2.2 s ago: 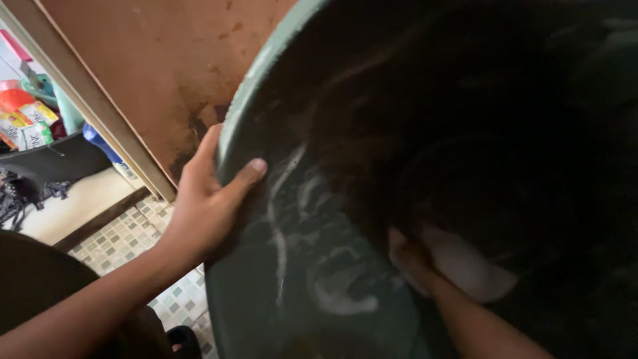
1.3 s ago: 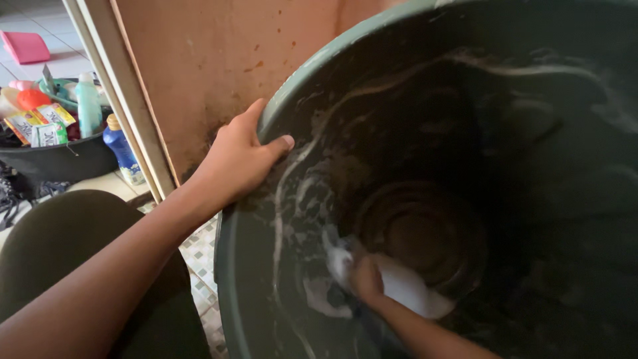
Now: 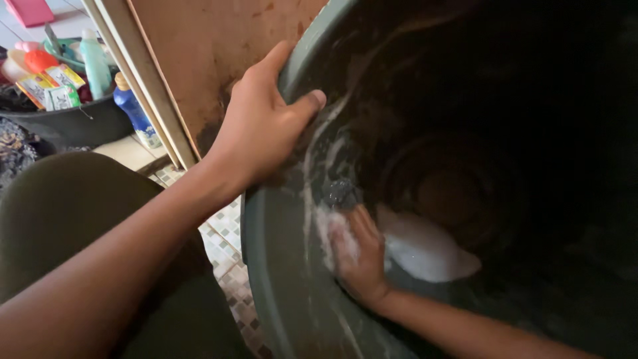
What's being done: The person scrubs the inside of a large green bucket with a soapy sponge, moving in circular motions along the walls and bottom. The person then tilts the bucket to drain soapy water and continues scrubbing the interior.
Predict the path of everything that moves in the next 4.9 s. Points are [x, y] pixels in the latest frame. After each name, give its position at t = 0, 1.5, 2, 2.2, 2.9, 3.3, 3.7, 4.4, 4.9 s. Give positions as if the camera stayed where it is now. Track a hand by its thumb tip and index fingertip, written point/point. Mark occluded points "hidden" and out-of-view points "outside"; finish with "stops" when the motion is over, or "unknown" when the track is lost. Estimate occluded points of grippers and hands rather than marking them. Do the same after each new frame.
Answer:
large green bucket: [449, 179] [474, 186] [474, 183] [475, 183] [471, 177] [479, 186] [489, 194] [441, 185] [458, 203]
soapy steel scouring sponge: [340, 202] [336, 135] [292, 214] [289, 152] [324, 275] [358, 170] [381, 208] [392, 244] [336, 212]
left hand: [315, 99]/[300, 70] [320, 45]/[354, 78] [330, 52]/[358, 87] [322, 59]/[349, 97] [313, 55]/[348, 75] [328, 47]/[359, 66] [338, 56]/[359, 60] [322, 102]/[325, 23] [299, 158]/[307, 86]
right hand: [341, 233]/[342, 225] [338, 172]/[333, 156] [312, 230]/[287, 223] [315, 189]/[286, 177] [343, 301]/[331, 279] [347, 192]/[358, 171] [376, 204]/[383, 191] [392, 251]/[390, 239] [342, 241]/[346, 233]

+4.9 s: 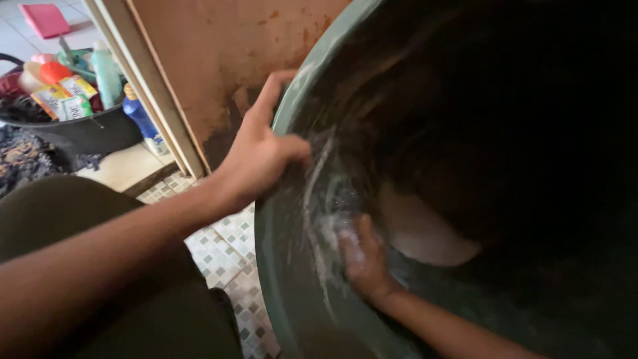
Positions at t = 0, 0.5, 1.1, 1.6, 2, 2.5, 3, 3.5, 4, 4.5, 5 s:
large green bucket: [454, 184] [454, 178] [448, 171] [454, 164] [447, 165] [447, 159] [452, 160] [454, 150] [453, 155] [443, 163] [431, 148]
soapy steel scouring sponge: [344, 207] [343, 209] [366, 202] [360, 189] [357, 177] [351, 179] [318, 198] [323, 205] [345, 190] [361, 206] [374, 213]
left hand: [303, 151]/[308, 85] [320, 119]/[337, 50] [312, 127]/[328, 56] [303, 123]/[318, 56] [303, 124]/[318, 60] [301, 123]/[316, 57] [297, 110]/[311, 50] [294, 108]/[307, 55] [288, 109]/[307, 52] [287, 105]/[304, 47] [290, 108]/[310, 49]
right hand: [351, 235]/[354, 227] [351, 235]/[349, 231] [360, 201]/[361, 201] [351, 198]/[362, 184] [357, 177]/[357, 170] [352, 206]/[362, 188] [332, 222]/[333, 198] [337, 225]/[334, 204] [347, 220]/[349, 204] [364, 218]/[366, 209] [374, 215]/[371, 209]

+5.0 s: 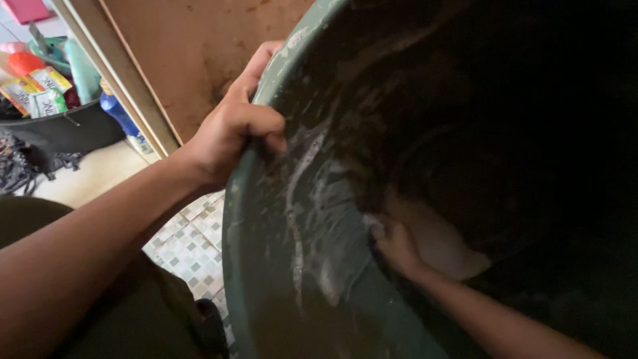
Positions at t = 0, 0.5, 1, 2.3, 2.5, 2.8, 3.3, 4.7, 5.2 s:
large green bucket: [444, 179] [437, 140] [446, 134] [462, 150] [464, 151] [469, 158] [452, 182] [486, 195] [489, 200]
soapy steel scouring sponge: [373, 223] [359, 202] [370, 202] [379, 199] [409, 236] [384, 212] [424, 257] [398, 230] [376, 243]
left hand: [279, 132]/[301, 61] [276, 121]/[307, 47] [284, 118]/[319, 50] [297, 124]/[325, 53] [298, 128]/[322, 55] [306, 130]/[328, 59] [296, 127]/[318, 63] [355, 118]/[341, 95] [345, 132]/[325, 109]
right hand: [372, 225]/[370, 218] [357, 203]/[355, 204] [381, 189]/[381, 193] [366, 211]/[363, 219] [372, 221]/[371, 228] [369, 220]/[369, 224] [420, 264]/[420, 261] [400, 238]/[401, 229] [378, 263]/[380, 256]

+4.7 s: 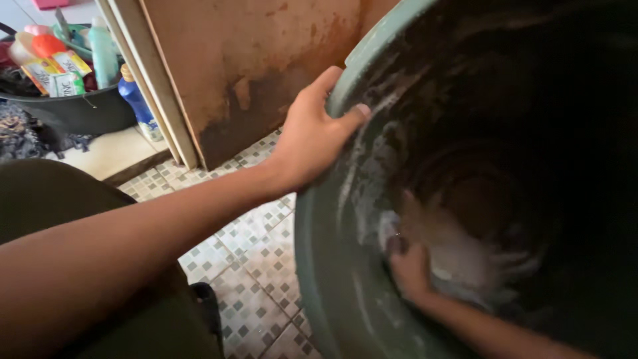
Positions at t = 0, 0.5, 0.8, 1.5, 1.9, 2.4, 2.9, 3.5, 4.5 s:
large green bucket: [474, 184] [476, 190] [478, 196] [471, 196] [469, 193] [469, 186] [465, 184] [459, 180] [438, 146]
soapy steel scouring sponge: [391, 231] [369, 238] [388, 233] [356, 258] [346, 167] [327, 221] [355, 255] [389, 255] [399, 251]
left hand: [369, 107]/[359, 87] [358, 119]/[343, 98] [356, 120]/[341, 102] [357, 119]/[343, 102] [320, 86]/[337, 105] [320, 91]/[346, 106] [314, 77]/[360, 106] [308, 75]/[351, 103] [300, 56]/[338, 100]
right hand: [392, 238]/[393, 232] [370, 256]/[371, 251] [382, 243]/[385, 240] [365, 277]/[368, 262] [345, 193]/[350, 183] [330, 245]/[329, 230] [364, 277]/[365, 263] [390, 271]/[390, 263] [385, 251]/[391, 248]

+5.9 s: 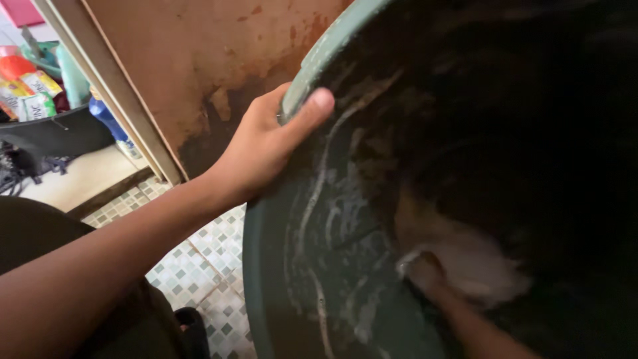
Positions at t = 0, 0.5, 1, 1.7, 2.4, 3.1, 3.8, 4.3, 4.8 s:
large green bucket: [454, 189] [459, 176] [433, 145] [392, 136] [398, 145] [388, 146] [384, 144] [381, 147] [376, 148]
soapy steel scouring sponge: [410, 263] [405, 267] [350, 237] [367, 242] [371, 243] [375, 246] [388, 246] stops
left hand: [317, 95]/[329, 102] outside outside [292, 7]/outside [279, 64]/[265, 36] [286, 55]/[272, 38] [277, 43]/[264, 21] [277, 42]/[262, 19] [271, 45]/[259, 18]
right hand: [405, 261]/[415, 251] [404, 279]/[405, 267] [351, 238]/[349, 222] [365, 249]/[367, 237] [368, 245]/[370, 245] [372, 249]/[374, 248] [383, 248]/[387, 251] [385, 249]/[389, 249] [382, 253]/[383, 252]

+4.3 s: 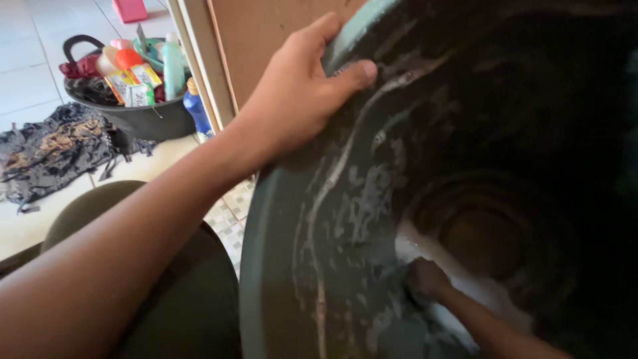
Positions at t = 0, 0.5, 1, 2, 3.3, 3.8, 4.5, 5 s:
large green bucket: [454, 189] [448, 189] [456, 192] [449, 188] [464, 184] [480, 188] [490, 193] [488, 191]
soapy steel scouring sponge: [413, 276] [413, 278] [408, 279] [417, 277] [416, 265] [412, 277] [399, 235] [406, 264]
left hand: [370, 70]/[358, 45] [364, 71]/[356, 44] [369, 74]/[357, 46] [370, 66]/[364, 22] [369, 73]/[352, 22] [371, 78]/[352, 39] [371, 77]/[353, 45] [371, 82]/[351, 45]
right hand: [409, 280]/[412, 281] [404, 284]/[405, 283] [401, 287]/[405, 283] [395, 274]/[397, 271] [399, 268]/[402, 265] [404, 283]/[408, 279] [382, 239]/[386, 235] [387, 267]/[390, 260]

